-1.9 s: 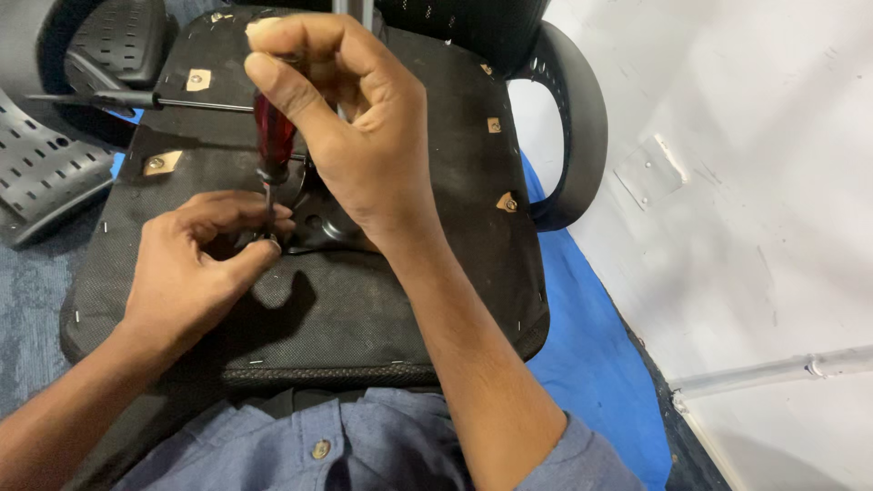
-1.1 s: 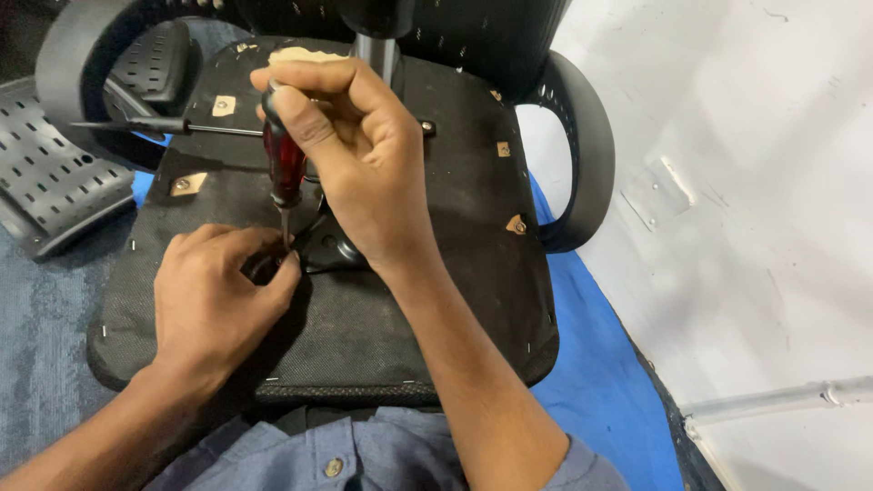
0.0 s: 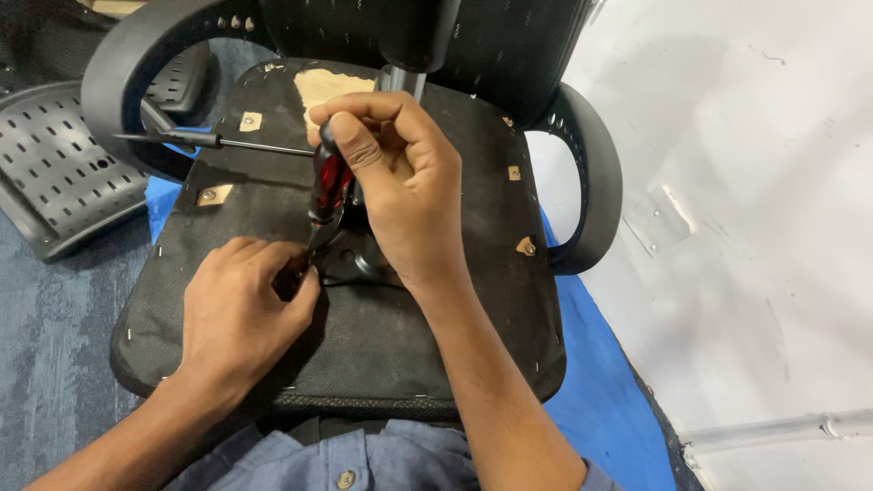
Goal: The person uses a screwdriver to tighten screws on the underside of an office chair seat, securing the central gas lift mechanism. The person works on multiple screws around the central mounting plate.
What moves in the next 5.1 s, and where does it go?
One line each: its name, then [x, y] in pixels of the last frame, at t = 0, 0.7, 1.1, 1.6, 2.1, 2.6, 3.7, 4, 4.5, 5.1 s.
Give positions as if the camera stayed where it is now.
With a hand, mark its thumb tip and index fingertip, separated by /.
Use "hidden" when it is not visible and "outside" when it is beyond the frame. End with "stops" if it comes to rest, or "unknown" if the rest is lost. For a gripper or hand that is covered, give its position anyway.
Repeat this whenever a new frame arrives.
right hand: [334, 126]/[329, 130] [312, 135]/[324, 130] [352, 131]/[343, 129] [324, 140]/[316, 128] [313, 145]/[317, 130] [293, 144]/[306, 138] [332, 134]/[324, 113] [294, 142]/[307, 129] [293, 135]/[310, 127] [332, 123]/[329, 112]

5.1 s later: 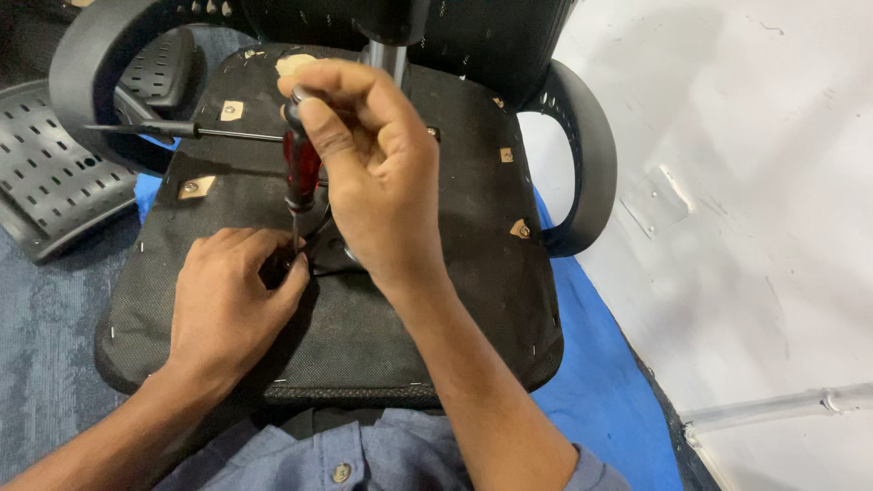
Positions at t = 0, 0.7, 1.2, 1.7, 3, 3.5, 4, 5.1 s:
red-handled screwdriver: [300, 169] [290, 184] [300, 177] [293, 186] [295, 173] [287, 176] [295, 176] [300, 177]
right hand: [298, 99]/[297, 88] [265, 131]/[284, 115] [264, 128]/[294, 121] [274, 123]/[286, 116] [277, 87]/[281, 78] [278, 116]/[273, 107] [297, 119]/[295, 98] [272, 120]/[295, 107]

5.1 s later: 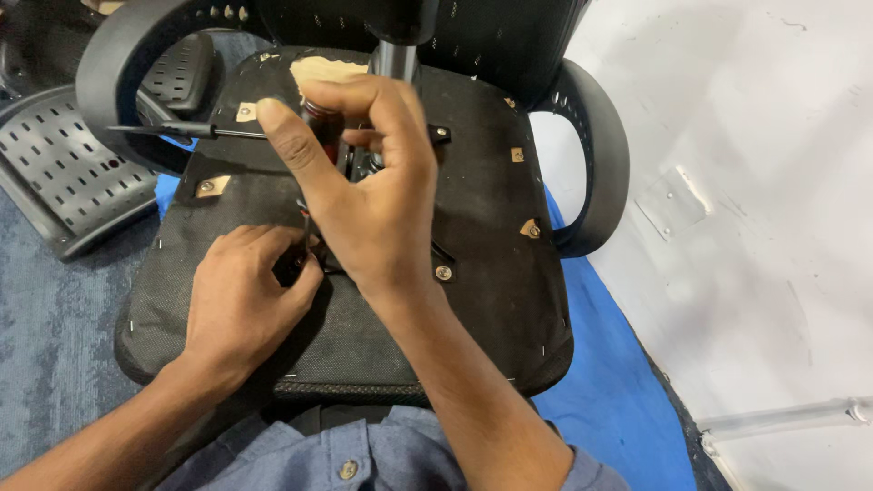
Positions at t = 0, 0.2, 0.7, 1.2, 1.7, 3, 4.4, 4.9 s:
red-handled screwdriver: [314, 177] [315, 173] [296, 175] [307, 175] [301, 178] stops
right hand: [287, 121]/[310, 108] [299, 101]/[311, 97] [280, 108]/[290, 98] [303, 108]/[309, 103] [290, 113]/[302, 104] [283, 124]/[301, 110] [278, 115]/[295, 104] [278, 116]/[290, 107]

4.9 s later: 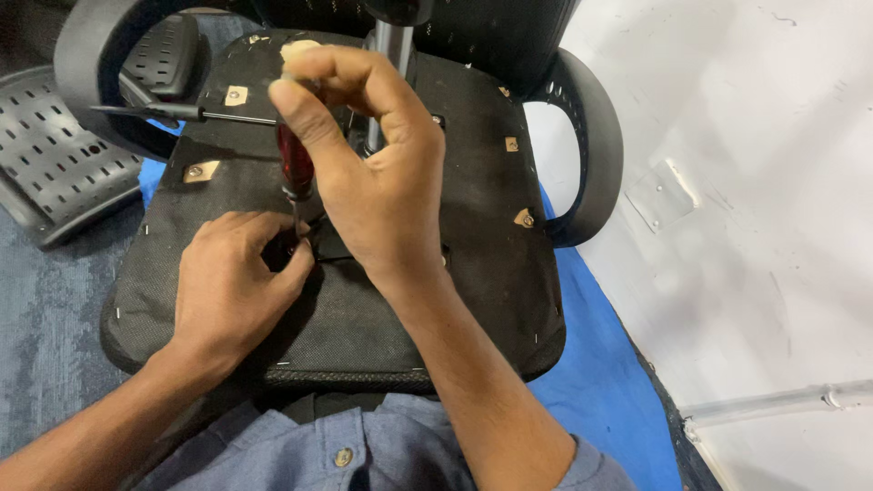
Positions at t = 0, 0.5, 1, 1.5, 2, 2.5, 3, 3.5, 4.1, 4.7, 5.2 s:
left hand: [306, 247]/[296, 231] [304, 247]/[293, 233] [306, 246]/[296, 231] [307, 245]/[297, 230] [307, 246]/[296, 227] [308, 246]/[296, 226] [306, 244]/[295, 223] [312, 244]/[297, 230] [307, 246]/[300, 220] [308, 242]/[306, 220] [311, 239]/[309, 218]
right hand: [274, 91]/[287, 83] [286, 97]/[287, 91] [295, 87]/[294, 86] [300, 90]/[294, 86] [307, 87]/[296, 84] [289, 92]/[285, 79] [286, 97]/[286, 98] [259, 117]/[290, 93] [262, 102]/[291, 88] [259, 96]/[285, 87] [281, 99]/[310, 98]

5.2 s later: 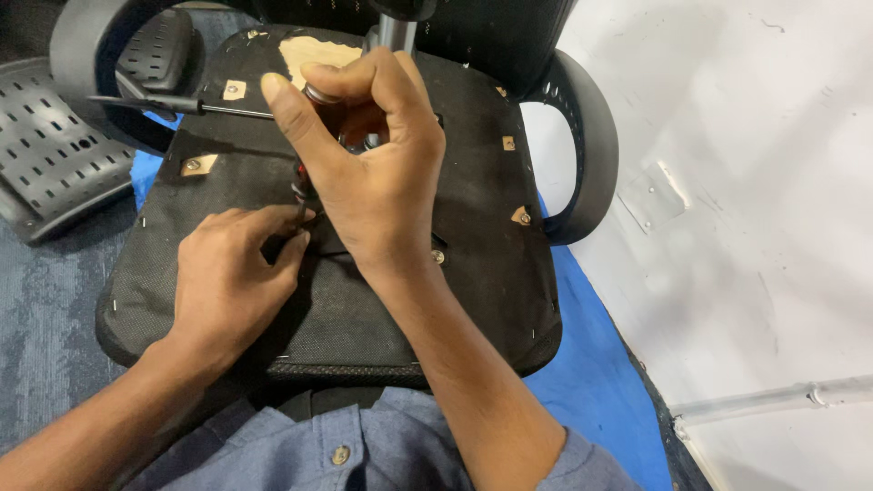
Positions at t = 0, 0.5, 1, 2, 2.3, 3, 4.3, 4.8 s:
left hand: [307, 235]/[306, 214] [308, 235]/[299, 218] [307, 239]/[291, 222] [306, 236]/[297, 224] [305, 240]/[294, 229] [305, 236]/[302, 218] [305, 237]/[294, 226] [304, 236]/[299, 216]
right hand: [279, 93]/[307, 93] [270, 97]/[292, 83] [285, 86]/[302, 76] [288, 101]/[296, 90] [278, 101]/[298, 95] [268, 108]/[292, 90] [309, 101]/[324, 86] [298, 111]/[314, 97]

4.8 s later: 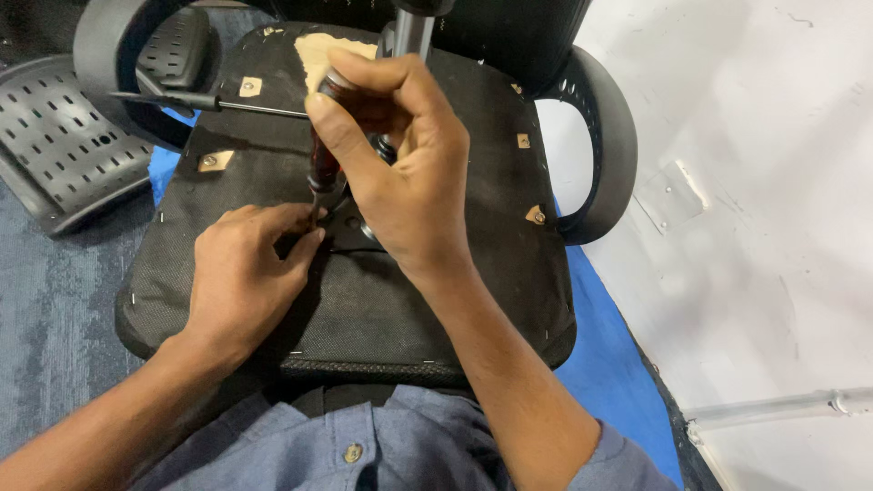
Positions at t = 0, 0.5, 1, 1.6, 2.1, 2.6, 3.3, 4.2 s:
red-handled screwdriver: [325, 154] [326, 155] [483, 150] [527, 176] [527, 179] [522, 180] [502, 176] [501, 179]
left hand: [319, 232]/[314, 212] [319, 233]/[312, 218] [442, 257]/[439, 228] [468, 262]/[467, 237] [465, 257]/[465, 235] [463, 258]/[466, 232] [460, 258]/[465, 236] [457, 258]/[459, 237]
right hand: [318, 106]/[333, 92] [309, 103]/[330, 99] [506, 88]/[510, 68] [554, 120]/[556, 115] [546, 118]/[558, 115] [544, 107]/[553, 115] [486, 115]/[514, 108] [503, 114]/[526, 122]

